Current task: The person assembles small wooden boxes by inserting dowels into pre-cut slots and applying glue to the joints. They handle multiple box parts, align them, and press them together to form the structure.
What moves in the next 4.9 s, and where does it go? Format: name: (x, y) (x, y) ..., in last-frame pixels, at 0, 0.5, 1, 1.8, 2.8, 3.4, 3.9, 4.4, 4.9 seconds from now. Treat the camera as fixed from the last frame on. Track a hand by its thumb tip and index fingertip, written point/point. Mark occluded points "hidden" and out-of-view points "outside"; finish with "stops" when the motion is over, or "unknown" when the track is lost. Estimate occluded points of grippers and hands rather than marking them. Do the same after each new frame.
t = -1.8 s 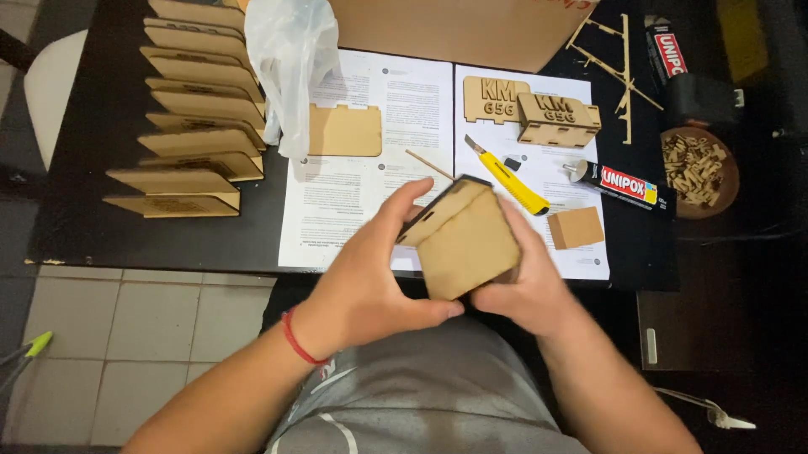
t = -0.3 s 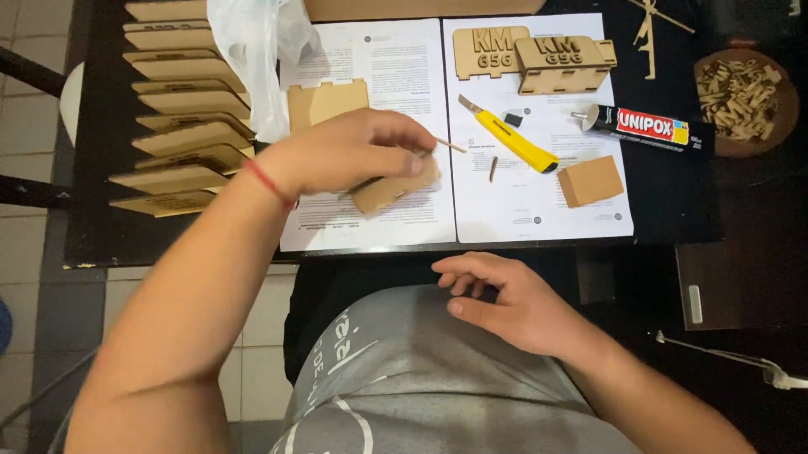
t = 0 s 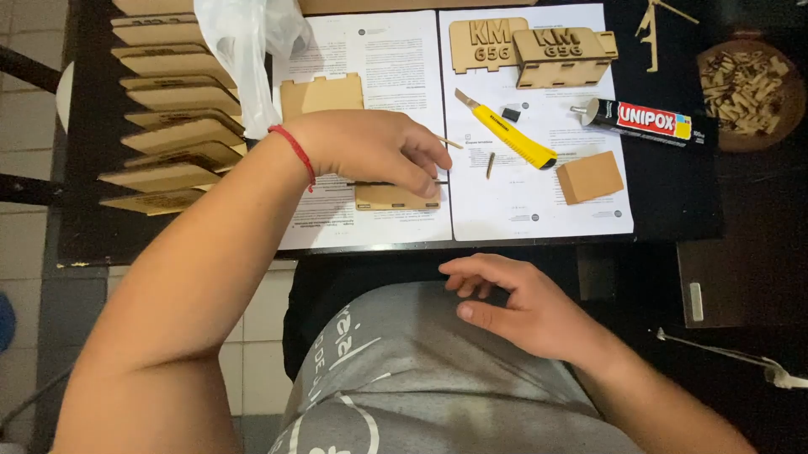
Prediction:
L-shaped wooden box assembly: (395, 190) (397, 185) (397, 185) (403, 187) (389, 181) (397, 172) (400, 169) (411, 168) (411, 168)
flat wooden panel with three tabs: (322, 96) (322, 96) (322, 96) (322, 96) (322, 96) (322, 96) (322, 96) (342, 103) (321, 78)
left hand: (428, 191)/(446, 170) (345, 84)/(350, 65) (342, 127)/(351, 137) (389, 178)/(379, 185) (372, 205)/(334, 115) (376, 227)/(356, 135) (341, 182)/(336, 129) (327, 130)/(334, 91) (296, 53)/(352, 65)
right hand: (459, 309)/(440, 271) (672, 308)/(711, 289) (742, 347)/(694, 348) (421, 182)/(446, 189) (425, 170)/(422, 169) (442, 157)/(436, 156) (442, 155)/(435, 148) (474, 164)/(473, 137) (511, 177)/(506, 162)

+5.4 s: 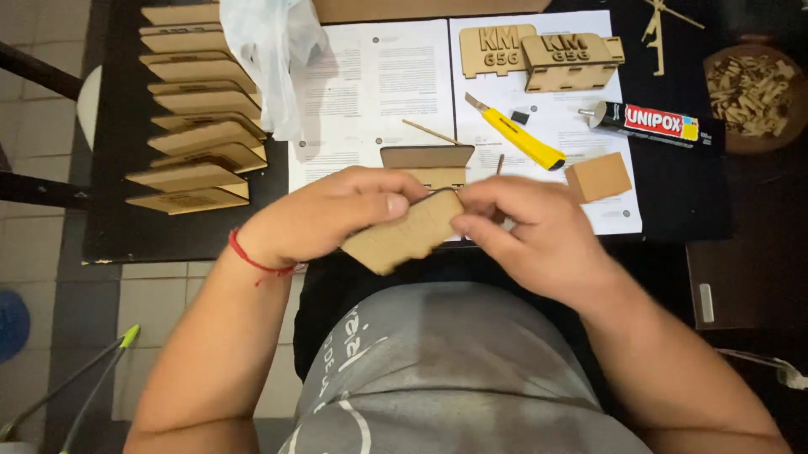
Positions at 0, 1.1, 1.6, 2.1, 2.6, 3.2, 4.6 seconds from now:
L-shaped wooden box assembly: (427, 164) (427, 164) (427, 164) (427, 164) (427, 164) (431, 152) (384, 137)
flat wooden panel with three tabs: (404, 232) (433, 248) (422, 204) (386, 221) (364, 217) (364, 195) (429, 204)
black Unipox glue tube: (653, 124) (653, 124) (649, 124) (770, 166) (554, 215) (468, 246) (658, 285)
left hand: (409, 199)/(431, 214) (416, 320)/(454, 181) (365, 209)/(444, 142) (295, 208)/(401, 155) (398, 266)/(406, 183) (391, 245)/(408, 161) (375, 210)/(442, 150)
right hand: (463, 219)/(462, 206) (488, 217)/(479, 211) (645, 150)/(639, 101) outside (582, 219)/(568, 180) (485, 269)/(458, 239) (604, 253)/(603, 230)

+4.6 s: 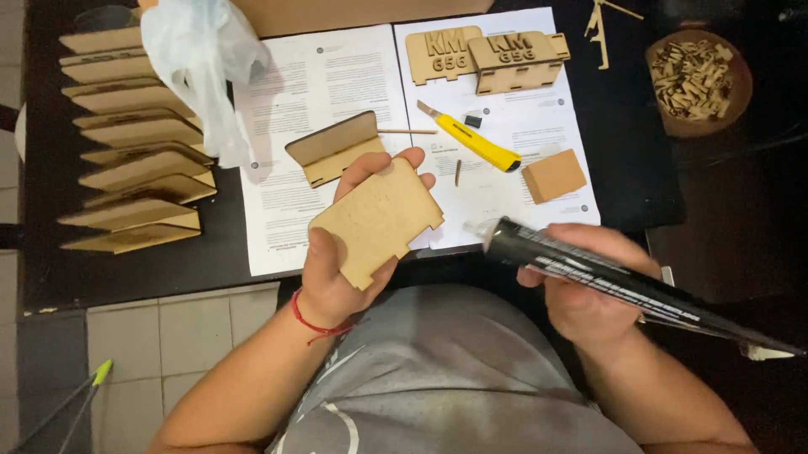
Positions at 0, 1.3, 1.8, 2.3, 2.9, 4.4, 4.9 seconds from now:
flat wooden panel with three tabs: (376, 222) (346, 249) (345, 250) (343, 251) (337, 241) (330, 241) (326, 242)
black Unipox glue tube: (612, 280) (564, 255) (562, 277) (527, 305) (533, 269) (505, 332) (506, 330)
left hand: (316, 237)/(388, 163) (312, 311)/(358, 201) (307, 313)/(354, 199) (310, 312)/(358, 199) (305, 301)/(340, 187) (310, 329)/(326, 187) (307, 328)/(324, 190)
right hand: (558, 254)/(557, 228) (520, 249)/(517, 210) (527, 269)/(522, 229) (486, 303)/(483, 253) (535, 280)/(496, 242) (480, 343)/(467, 278) (478, 344)/(470, 277)

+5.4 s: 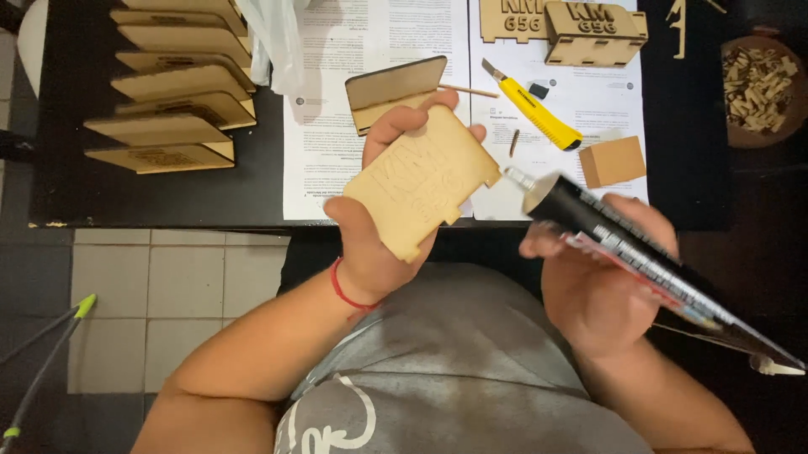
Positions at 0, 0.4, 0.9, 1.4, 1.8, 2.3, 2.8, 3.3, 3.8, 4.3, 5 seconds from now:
flat wooden panel with three tabs: (422, 182) (450, 236) (475, 253) (466, 271) (437, 205) (449, 208) (449, 208) (456, 218) (447, 190) (445, 192) (438, 193)
black Unipox glue tube: (638, 259) (648, 196) (623, 203) (648, 152) (731, 190) (662, 245) (699, 235) (745, 109) (659, 271) (640, 266) (621, 262)
left hand: (334, 210)/(424, 124) (365, 202)/(490, 180) (431, 230)/(446, 184) (431, 251)/(418, 250) (411, 185)/(408, 175) (426, 184)/(420, 178) (426, 180)/(423, 176) (433, 187)/(429, 178) (423, 162)/(417, 161) (421, 167)/(418, 162) (410, 165)/(407, 160)
right hand: (628, 277)/(614, 204) (673, 220)/(605, 164) (646, 222)/(574, 173) (671, 158)/(598, 123) (746, 214)/(710, 145) (603, 254)/(605, 179) (649, 249)/(666, 167) (666, 110)/(705, 28) (603, 281)/(604, 215) (577, 271)/(584, 211) (563, 245)/(586, 198)

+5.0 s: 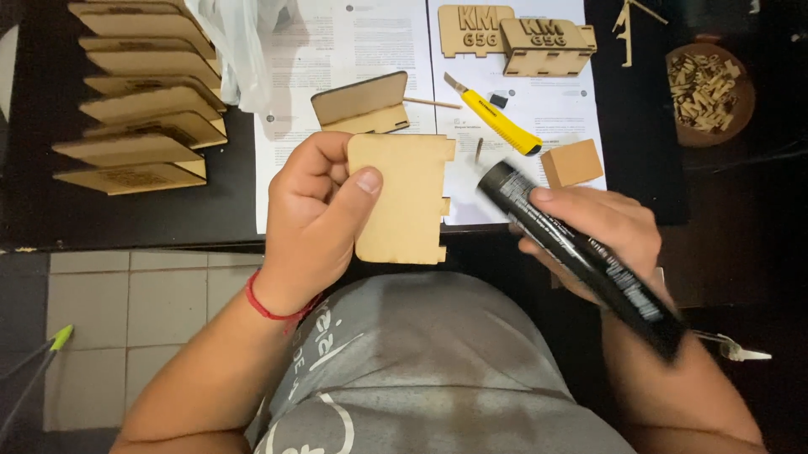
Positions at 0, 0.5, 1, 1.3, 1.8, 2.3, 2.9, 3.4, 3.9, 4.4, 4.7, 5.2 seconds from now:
flat wooden panel with three tabs: (399, 198) (364, 177) (410, 133) (444, 67) (400, 74) outside outside outside outside (399, 14) (421, 48) (428, 56)
black Unipox glue tube: (578, 256) (589, 222) (642, 113) (610, 117) (585, 112) stops
long thin wooden stick: (432, 102) (432, 102) (432, 102) (432, 102) (432, 102) (432, 102) (432, 102) (420, 79) (512, 36) (547, 75) (555, 108) (554, 73)
left hand: (370, 172)/(368, 168) (337, 151)/(337, 141) (387, 98)/(383, 86) (417, 29)/(412, 11) (375, 40)/(365, 23) outside outside outside outside outside (402, 7)/(401, 3) (409, 22)/(409, 14)
right hand: (523, 243)/(539, 196) (607, 270)/(612, 217) (640, 142)/(622, 97) (612, 152)/(584, 102) (663, 54)/(654, 35) (637, 12)/(646, 17) (485, 135)/(489, 144) (439, 81)/(449, 90) (506, 72)/(507, 62) (560, 125)/(558, 116) (613, 137)/(582, 141) (575, 78)/(576, 76)

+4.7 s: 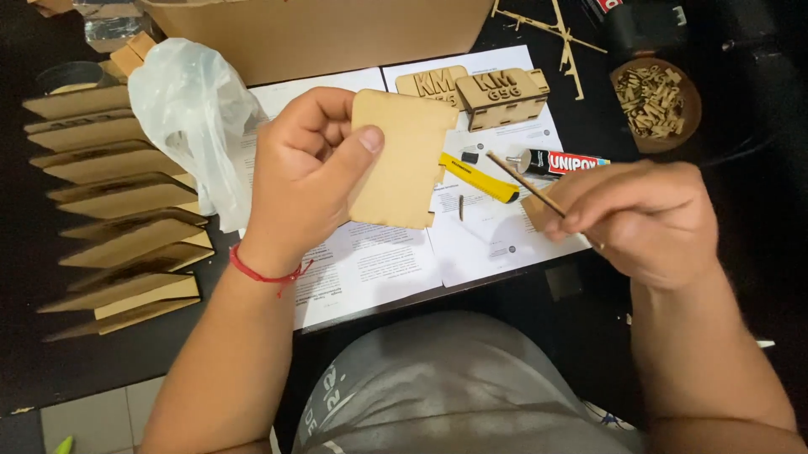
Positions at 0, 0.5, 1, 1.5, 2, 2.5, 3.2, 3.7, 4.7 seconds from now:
flat wooden panel with three tabs: (399, 160) (406, 164) (410, 168) (410, 168) (413, 170) (413, 170) (414, 170) (415, 170) (411, 162)
long thin wooden stick: (535, 192) (526, 155) (513, 144) (513, 144) (515, 149) (515, 157) (491, 198) (500, 193) (481, 223)
left hand: (374, 131)/(372, 124) (383, 139)/(380, 130) (386, 141)/(383, 134) (388, 143)/(385, 134) (388, 146)/(386, 137) (390, 144)/(388, 137) (390, 144)/(389, 133) (392, 144)/(389, 135) (386, 138)/(385, 127)
right hand: (597, 221)/(569, 223) (548, 161)/(549, 161) (552, 151)/(539, 148) (557, 148)/(543, 148) (563, 148)/(543, 151) (560, 157)/(541, 158) (533, 204)/(516, 199) (548, 194)/(524, 196) (514, 234)/(501, 227)

